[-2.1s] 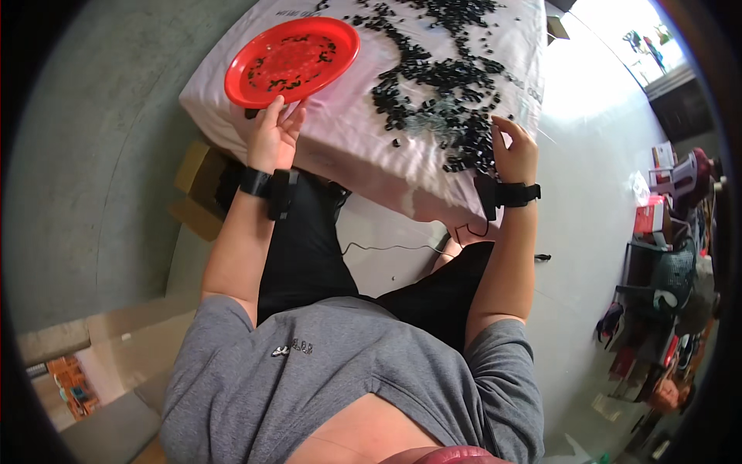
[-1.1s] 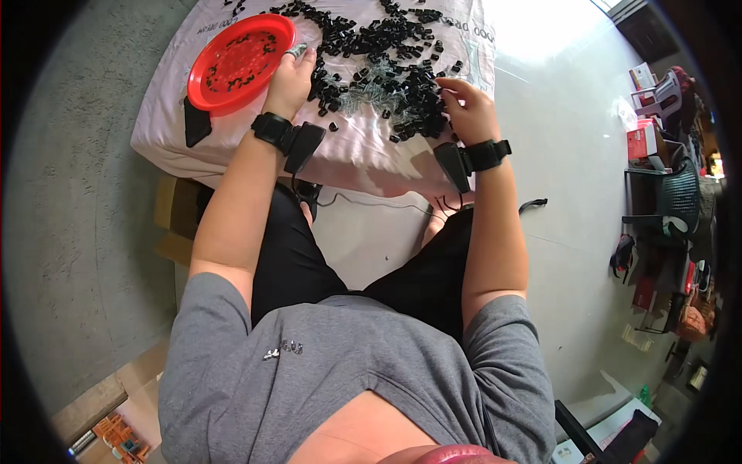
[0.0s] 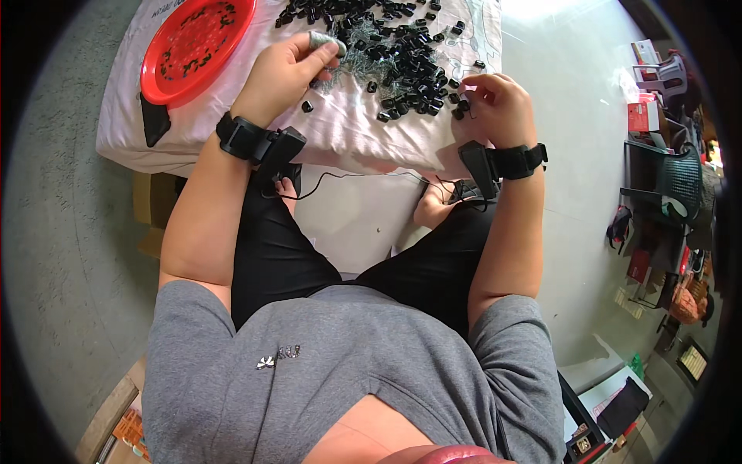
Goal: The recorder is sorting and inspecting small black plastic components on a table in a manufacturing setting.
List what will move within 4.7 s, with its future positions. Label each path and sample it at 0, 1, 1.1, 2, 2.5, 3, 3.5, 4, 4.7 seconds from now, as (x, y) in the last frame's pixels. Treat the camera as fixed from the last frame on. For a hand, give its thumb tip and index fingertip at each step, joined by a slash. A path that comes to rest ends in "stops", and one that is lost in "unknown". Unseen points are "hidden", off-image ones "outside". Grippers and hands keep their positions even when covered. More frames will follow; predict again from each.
left hand: (334, 49)/(336, 51) (350, 45)/(355, 42) (338, 39)/(342, 36) (300, 39)/(309, 34) (299, 47)/(309, 44) (329, 67)/(338, 63) (335, 71)/(342, 72) (320, 60)/(322, 56) (274, 45)/(274, 41)
right hand: (475, 94)/(466, 83) (469, 76)/(473, 69) (476, 71)/(477, 64) (403, 59)/(385, 47) (418, 65)/(380, 60) (411, 73)/(374, 66) (418, 70)/(380, 59) (371, 77)/(338, 62) (389, 85)/(368, 77)

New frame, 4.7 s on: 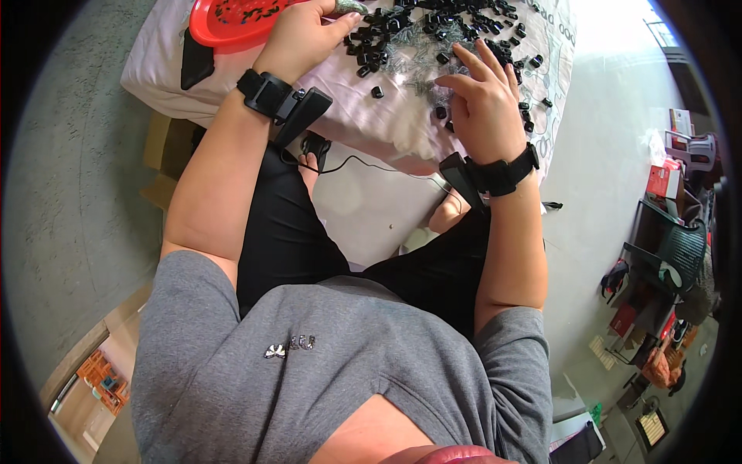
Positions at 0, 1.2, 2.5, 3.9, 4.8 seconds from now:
left hand: (357, 18)/(356, 14) (477, 2)/outside outside outside (402, 26)/(402, 28)
right hand: (461, 95)/(442, 81) (432, 103)/(417, 78) (366, 94)/(379, 68) (365, 98)/(374, 78) (487, 75)/(484, 68)

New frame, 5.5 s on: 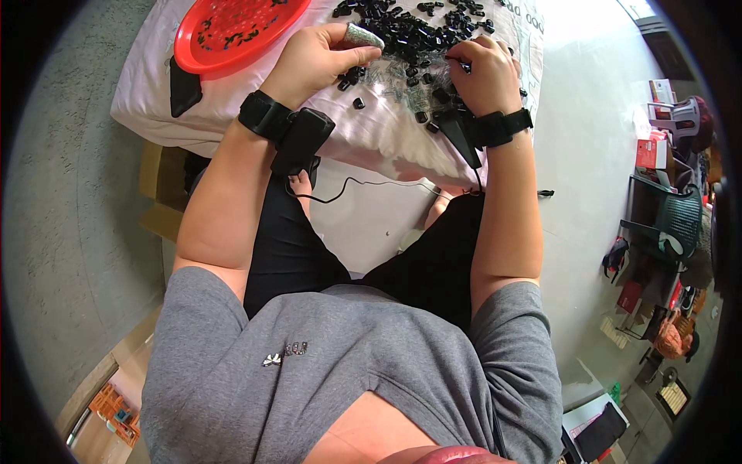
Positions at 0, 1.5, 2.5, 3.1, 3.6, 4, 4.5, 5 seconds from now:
small black plastic component: hidden (369, 43) (388, 52) (394, 57) (411, 66) (414, 67) (415, 64) (417, 57)
left hand: (377, 50)/(377, 48) (367, 48)/(380, 30) (382, 56)/(391, 42) (386, 57)/(394, 46) (402, 66)/(411, 57) (405, 64)/(414, 59) (403, 60)/(413, 56) (405, 55)/(411, 51)
right hand: (454, 61)/(450, 56) (426, 82)/(423, 80) (448, 70)/(447, 63) (431, 91)/(430, 85) (431, 71)/(425, 62) (428, 72)/(424, 63) (428, 67)/(425, 60) (429, 64)/(426, 56)

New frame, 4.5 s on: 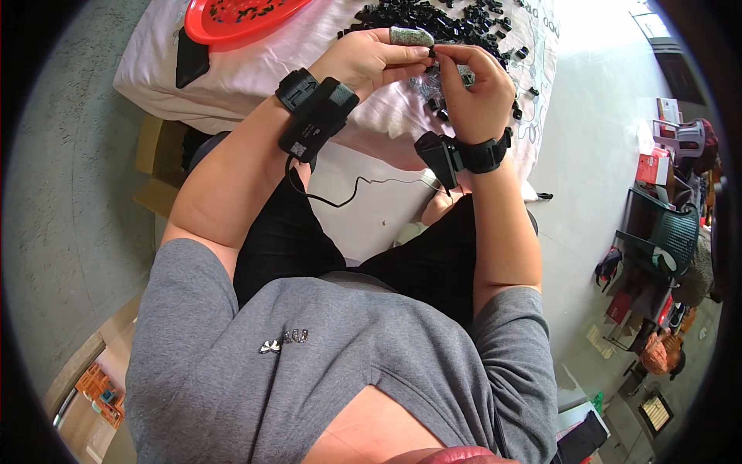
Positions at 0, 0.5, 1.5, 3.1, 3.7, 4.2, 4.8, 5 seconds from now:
small black plastic component: (432, 52) (435, 46) (420, 34) (429, 43) (437, 51) (435, 47) (439, 49) hidden
left hand: (421, 47)/(431, 44) (423, 42)/(430, 39) (405, 31)/(411, 29) (415, 40)/(423, 34) (428, 52)/(433, 42) (425, 45)/(431, 38) (426, 46)/(433, 55) (425, 49)/(434, 65)
right hand: (446, 56)/(443, 50) (446, 54)/(445, 46) (442, 72)/(440, 61) (454, 52)/(450, 42) (453, 52)/(449, 48) (450, 56)/(442, 42) (445, 59)/(440, 42) (436, 66)/(432, 49)

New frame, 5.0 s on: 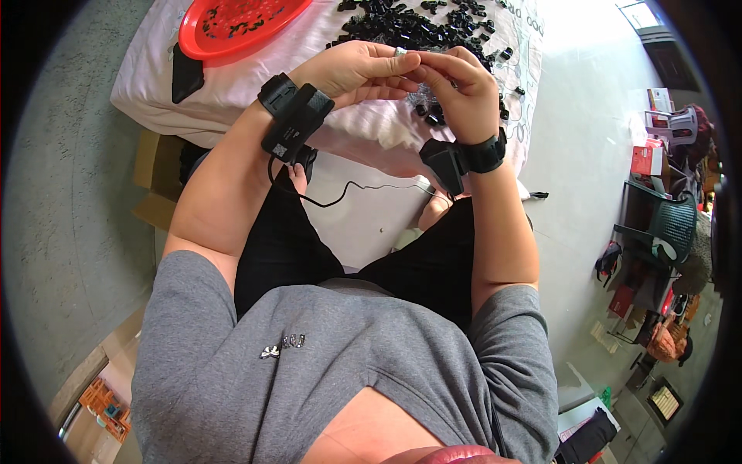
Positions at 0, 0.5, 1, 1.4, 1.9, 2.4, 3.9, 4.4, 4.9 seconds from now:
small black plastic component: hidden hidden hidden hidden hidden hidden (389, 35) (392, 43) (399, 47)
left hand: (411, 56)/(421, 71) (417, 72)/(426, 73) (411, 49)/(420, 52) outside outside (346, 14)/(360, 18) (377, 33)/(386, 32) (385, 38)/(393, 40) (390, 42)/(397, 42)
right hand: (422, 72)/(418, 56) (408, 72)/(416, 50) (428, 62)/(434, 45) (450, 70)/(447, 57) (433, 62)/(420, 56) (444, 50)/(431, 43) (436, 73)/(434, 67) (430, 65)/(431, 60) (429, 65)/(423, 49)

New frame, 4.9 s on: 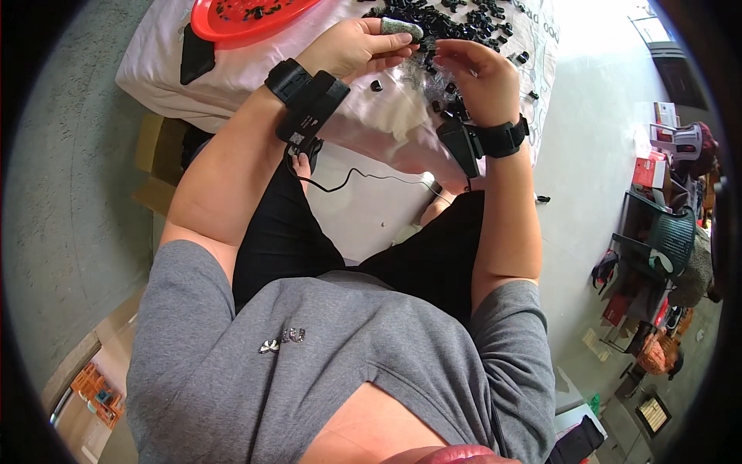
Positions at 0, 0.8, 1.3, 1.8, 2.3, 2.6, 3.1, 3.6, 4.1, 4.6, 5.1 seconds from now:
small black plastic component: (415, 42) (432, 46) (424, 39) (414, 32) (427, 46) (428, 47) (429, 39) (430, 42) hidden hidden hidden
left hand: (407, 36)/(414, 37) (422, 42)/(427, 44) (412, 32)/(418, 35) (400, 26)/(407, 28) (418, 43)/(420, 42) (419, 44)/(423, 43) (415, 32)/(420, 38) (415, 26)/(435, 52) (427, 57)/(430, 65) outside outside
right hand: (445, 62)/(440, 46) (443, 46)/(440, 30) (450, 42)/(446, 25) (436, 65)/(436, 55) (440, 53)/(435, 47) (440, 51)/(437, 45) (439, 52)/(439, 39) (443, 54)/(440, 36) (419, 60)/(420, 39) (454, 45)/(454, 28) (485, 67)/(481, 57)

